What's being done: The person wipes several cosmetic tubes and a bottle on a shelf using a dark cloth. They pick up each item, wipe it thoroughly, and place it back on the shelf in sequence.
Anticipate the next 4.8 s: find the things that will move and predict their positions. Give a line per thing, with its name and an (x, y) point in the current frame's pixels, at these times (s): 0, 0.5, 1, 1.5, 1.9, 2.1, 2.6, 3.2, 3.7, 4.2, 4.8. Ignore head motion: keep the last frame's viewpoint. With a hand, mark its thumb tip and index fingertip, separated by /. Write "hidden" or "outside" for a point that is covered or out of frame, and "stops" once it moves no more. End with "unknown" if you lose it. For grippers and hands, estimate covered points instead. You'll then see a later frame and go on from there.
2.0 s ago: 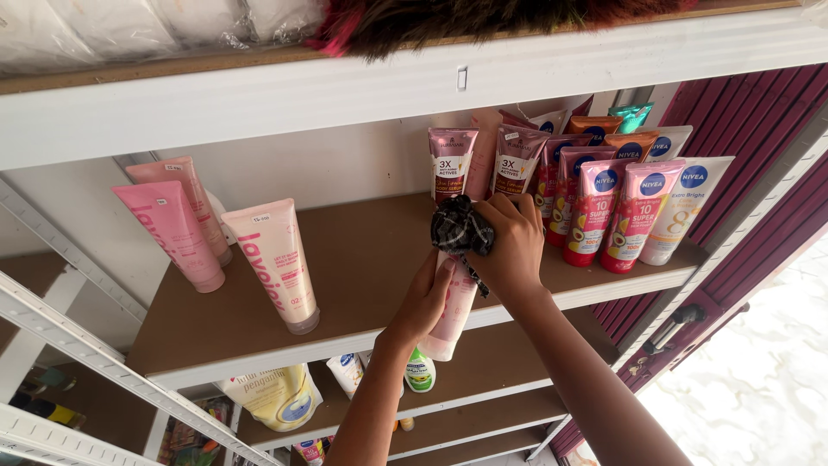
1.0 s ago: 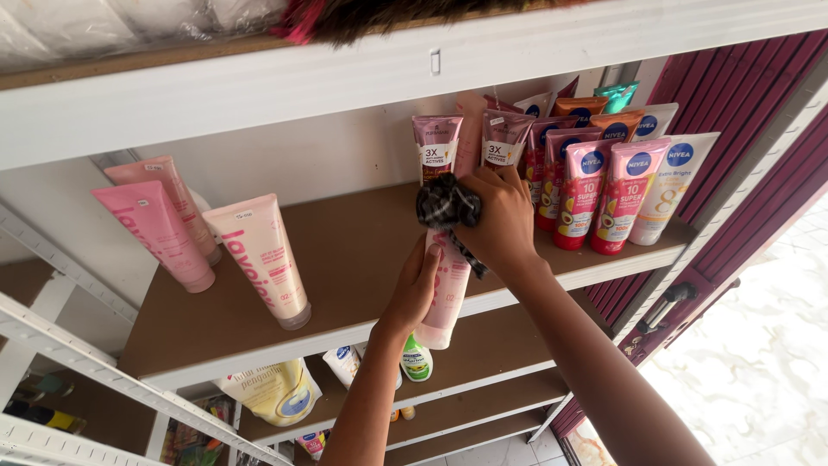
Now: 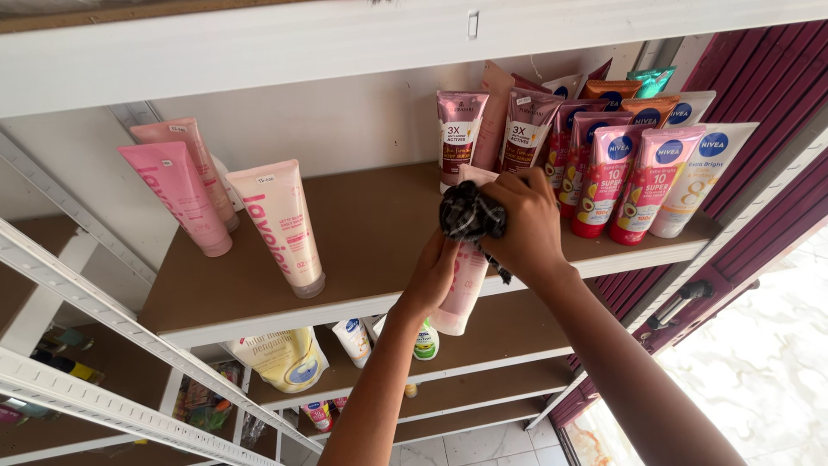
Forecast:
light pink Lavojoy tube: (468, 256) (469, 255) (473, 254) (475, 253) (467, 257) (469, 252) (474, 259) (460, 241) (458, 237) (484, 236) (483, 243)
dark plaid cloth: (471, 215) (468, 211) (476, 202) (482, 190) (474, 220) (477, 207) (496, 228) (503, 239) (491, 246) (499, 254) (517, 244)
left hand: (457, 228)/(474, 225) (459, 226)/(472, 221) (463, 225)/(479, 219) (461, 227)/(478, 222) (459, 229)/(472, 222) (457, 224)/(472, 216) (455, 238)/(475, 235) (452, 226)/(463, 225) (439, 221)/(460, 229) (475, 226)/(482, 225) (474, 225)/(482, 222)
right hand: (485, 225)/(482, 197) (485, 221)/(479, 190) (487, 209)/(485, 181) (490, 198)/(493, 172) (482, 230)/(483, 199) (484, 216)/(490, 191) (495, 233)/(510, 213) (492, 245)/(490, 228) (483, 282)/(482, 246) (503, 211)/(507, 209) (502, 207)/(501, 203)

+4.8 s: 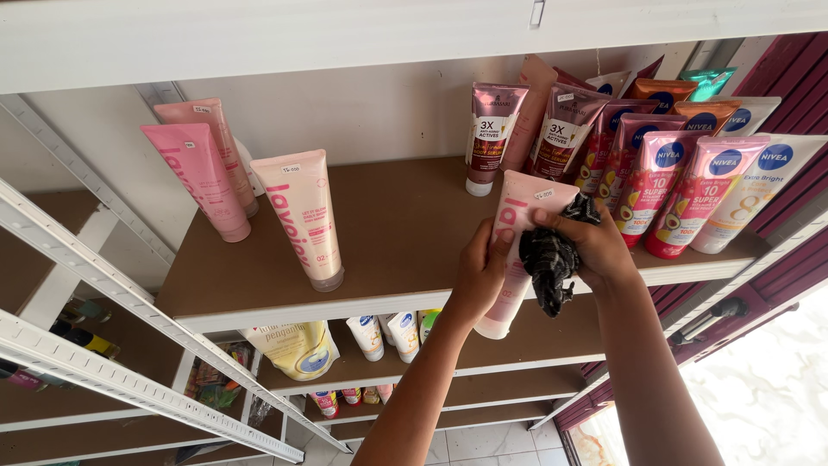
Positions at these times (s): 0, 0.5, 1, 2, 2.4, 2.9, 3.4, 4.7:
light pink Lavojoy tube: (515, 250) (499, 257) (496, 256) (505, 252) (513, 259) (516, 260) (513, 246) (499, 216)
dark plaid cloth: (552, 254) (552, 252) (548, 254) (580, 210) (581, 219) (608, 226) (546, 235) (522, 258)
left hand: (507, 230)/(515, 226) (493, 233)/(502, 234) (489, 238)/(496, 238) (500, 233)/(503, 238) (510, 236)/(508, 247) (507, 236)/(512, 240) (505, 219)/(515, 223) (483, 190)/(493, 188)
right hand: (540, 213)/(538, 207) (549, 202)/(551, 193) (543, 212)/(545, 200) (558, 220)/(557, 195) (565, 223)/(565, 200) (657, 208)/(650, 205) (546, 222)/(571, 180) (512, 255)/(523, 215)

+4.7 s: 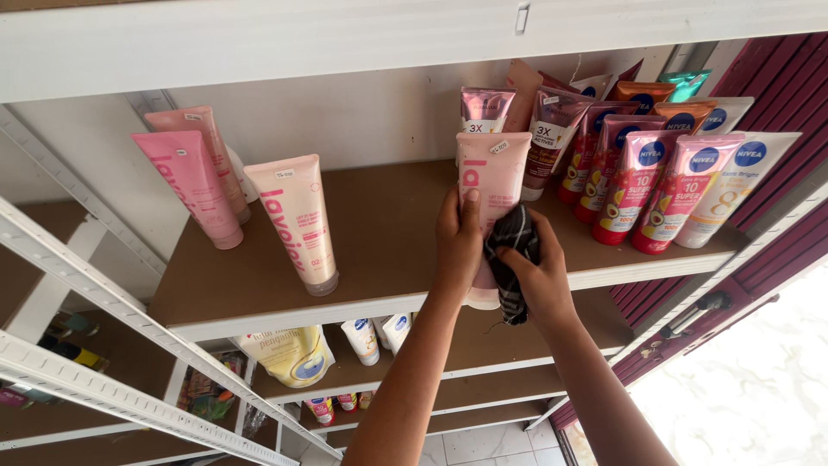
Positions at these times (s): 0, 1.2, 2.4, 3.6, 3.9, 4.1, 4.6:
light pink Lavojoy tube: (489, 215) (487, 223) (479, 213) (485, 211) (484, 221) (485, 227) (470, 222)
dark plaid cloth: (512, 255) (515, 261) (511, 290) (522, 284) (526, 286) (525, 287) (549, 232)
left hand: (473, 189)/(483, 188) (466, 197)/(483, 203) (458, 189)/(455, 181) (465, 188)/(463, 185) (470, 198)/(477, 191) (471, 216)/(475, 204) (451, 208)/(456, 200)
right hand: (503, 252)/(513, 214) (492, 239)/(502, 220) (515, 267)/(508, 256) (507, 255)/(510, 255) (525, 247)/(516, 247) (522, 248)/(513, 249) (584, 223)/(582, 199)

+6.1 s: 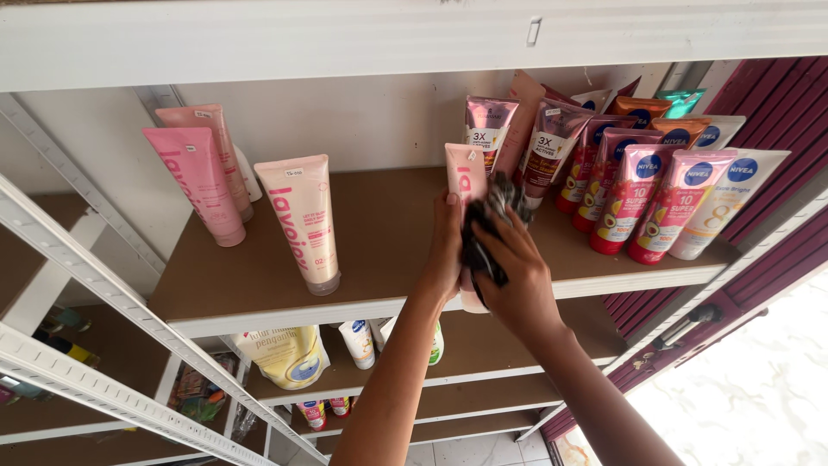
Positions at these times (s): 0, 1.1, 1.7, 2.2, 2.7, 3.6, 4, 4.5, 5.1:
light pink Lavojoy tube: (470, 224) (485, 232) (481, 238) (469, 242) (478, 262) (483, 252) (464, 232) (476, 251) (477, 227)
dark plaid cloth: (494, 227) (507, 225) (503, 236) (493, 262) (510, 260) (505, 252) (492, 253) (506, 223) (500, 332)
left hand: (452, 197)/(467, 190) (463, 204)/(481, 200) (460, 210)/(475, 206) (449, 219)/(463, 211) (472, 233)/(487, 226) (481, 243)/(487, 228) (445, 214)/(466, 208) (458, 230)/(481, 226) (450, 212)/(470, 212)
right hand: (484, 270)/(476, 227) (491, 261)/(490, 222) (488, 271)/(486, 229) (481, 302)/(476, 264) (504, 263)/(503, 228) (503, 282)/(498, 235) (480, 300)/(474, 254) (493, 262)/(482, 214) (508, 298)/(495, 296)

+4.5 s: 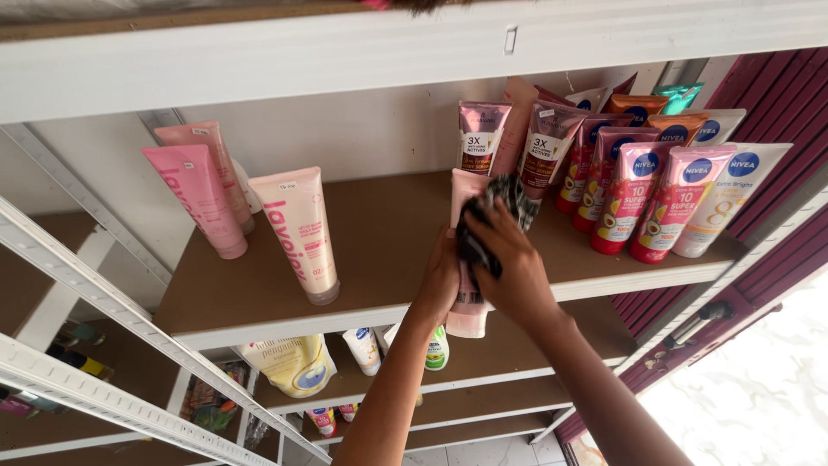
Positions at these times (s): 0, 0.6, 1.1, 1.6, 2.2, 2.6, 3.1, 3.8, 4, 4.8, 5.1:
light pink Lavojoy tube: (467, 251) (465, 227) (491, 209) (496, 201) (478, 228) (491, 226) (481, 228) (477, 231) (477, 240) (402, 215) (375, 226)
dark plaid cloth: (493, 223) (492, 331) (503, 299) (501, 289) (506, 309) (504, 293) (506, 283) (499, 265) (508, 240) (427, 271) (403, 273)
left hand: (448, 231)/(471, 226) (437, 214)/(458, 213) (466, 225)/(469, 220) (490, 239)/(481, 219) (478, 250)/(475, 239) (465, 247)/(474, 235) (464, 250)/(469, 235) (465, 258)/(464, 240) (469, 262)/(466, 247) (392, 241)/(391, 223) (362, 245)/(362, 231)
right hand: (482, 262)/(468, 215) (499, 297)/(487, 296) (492, 275)/(512, 242) (491, 270)/(520, 229) (504, 262)/(501, 257) (504, 253)/(504, 238) (491, 236)/(490, 240) (490, 240)/(493, 229) (503, 207)/(505, 204) (405, 260)/(416, 227) (380, 267)/(387, 229)

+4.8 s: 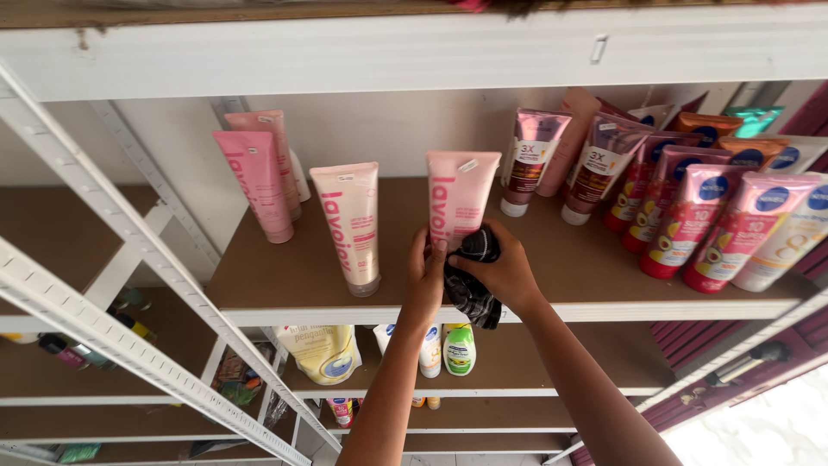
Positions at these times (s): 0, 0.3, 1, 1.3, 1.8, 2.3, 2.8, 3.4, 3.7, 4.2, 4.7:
light pink Lavojoy tube: (454, 216) (425, 224) (410, 222) stops
dark plaid cloth: (474, 276) (447, 275) (445, 274) (481, 262) (606, 242) (632, 254) (599, 251) (599, 226) (553, 247) (571, 221) (567, 237)
pink and maroon 3X tube: (529, 160) (529, 160) (529, 160) (529, 160) (529, 160) (535, 156) (541, 181) (546, 234) (532, 232) (535, 239) (533, 242)
left hand: (441, 241)/(441, 223) (411, 242)/(411, 228) (417, 253)/(389, 230) (441, 272)/(409, 239) (542, 218)/(521, 183) (549, 188)/(515, 160) (550, 218)/(532, 207) (523, 247)/(533, 230) (501, 247)/(523, 233) (509, 251)/(530, 236) (511, 258)/(531, 241)
right hand: (453, 262)/(466, 230) (426, 266)/(436, 228) (426, 267)/(434, 234) (473, 243)/(485, 216) (612, 220)/(621, 205) (638, 233)/(653, 212) (606, 229)/(615, 216) (595, 218)/(658, 181) (537, 268)/(549, 216) (558, 236)/(565, 188) (553, 257)/(556, 204)

